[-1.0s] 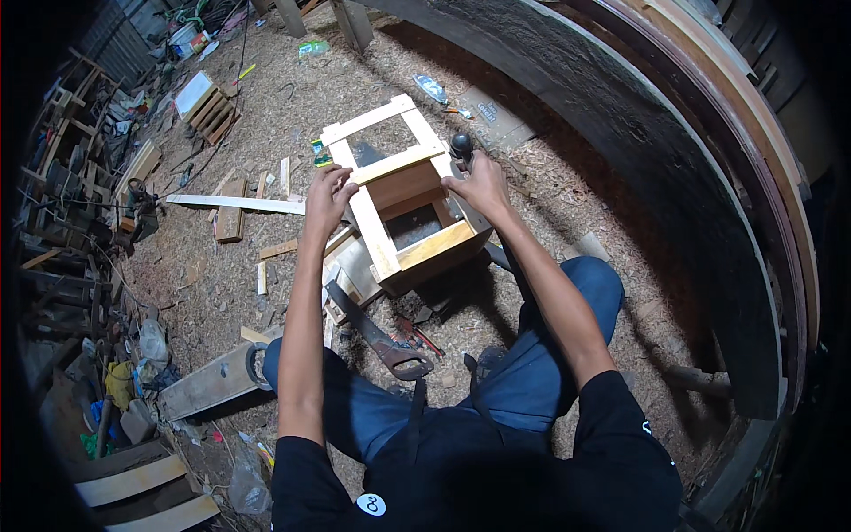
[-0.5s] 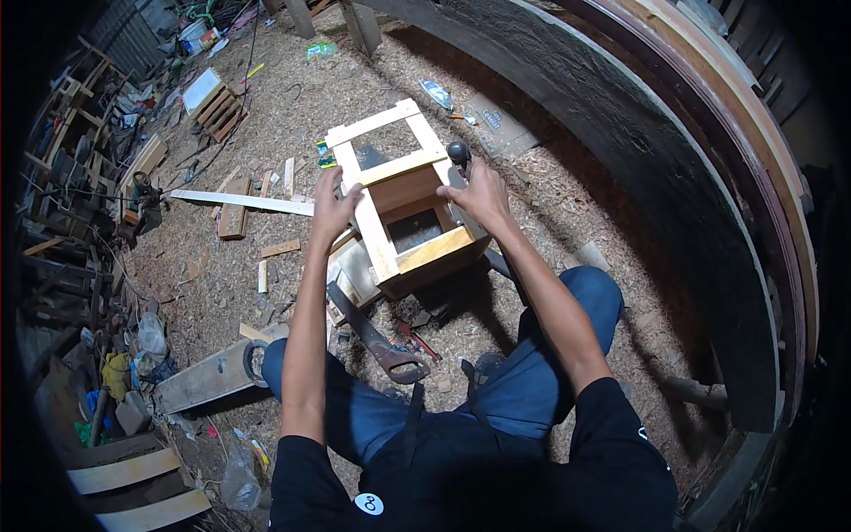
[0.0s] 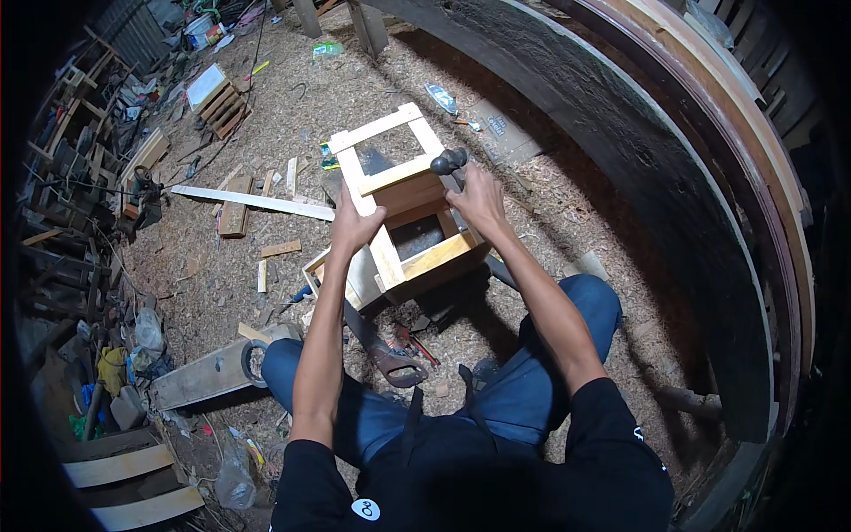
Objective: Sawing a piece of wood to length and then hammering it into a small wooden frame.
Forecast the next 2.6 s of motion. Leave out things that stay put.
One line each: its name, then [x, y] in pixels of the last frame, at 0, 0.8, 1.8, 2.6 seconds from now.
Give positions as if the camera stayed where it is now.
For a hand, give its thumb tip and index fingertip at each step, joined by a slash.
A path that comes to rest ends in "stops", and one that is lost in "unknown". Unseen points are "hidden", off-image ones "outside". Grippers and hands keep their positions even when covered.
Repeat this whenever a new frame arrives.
black-handled hammer: [469, 210] [488, 212] stops
left hand: [381, 209]/[355, 175] [350, 177]/[349, 188] [363, 191]/[355, 179] [368, 188]/[360, 177]
right hand: [450, 194]/[468, 180] [447, 167]/[460, 179] [449, 164]/[467, 175] [452, 161]/[464, 166]

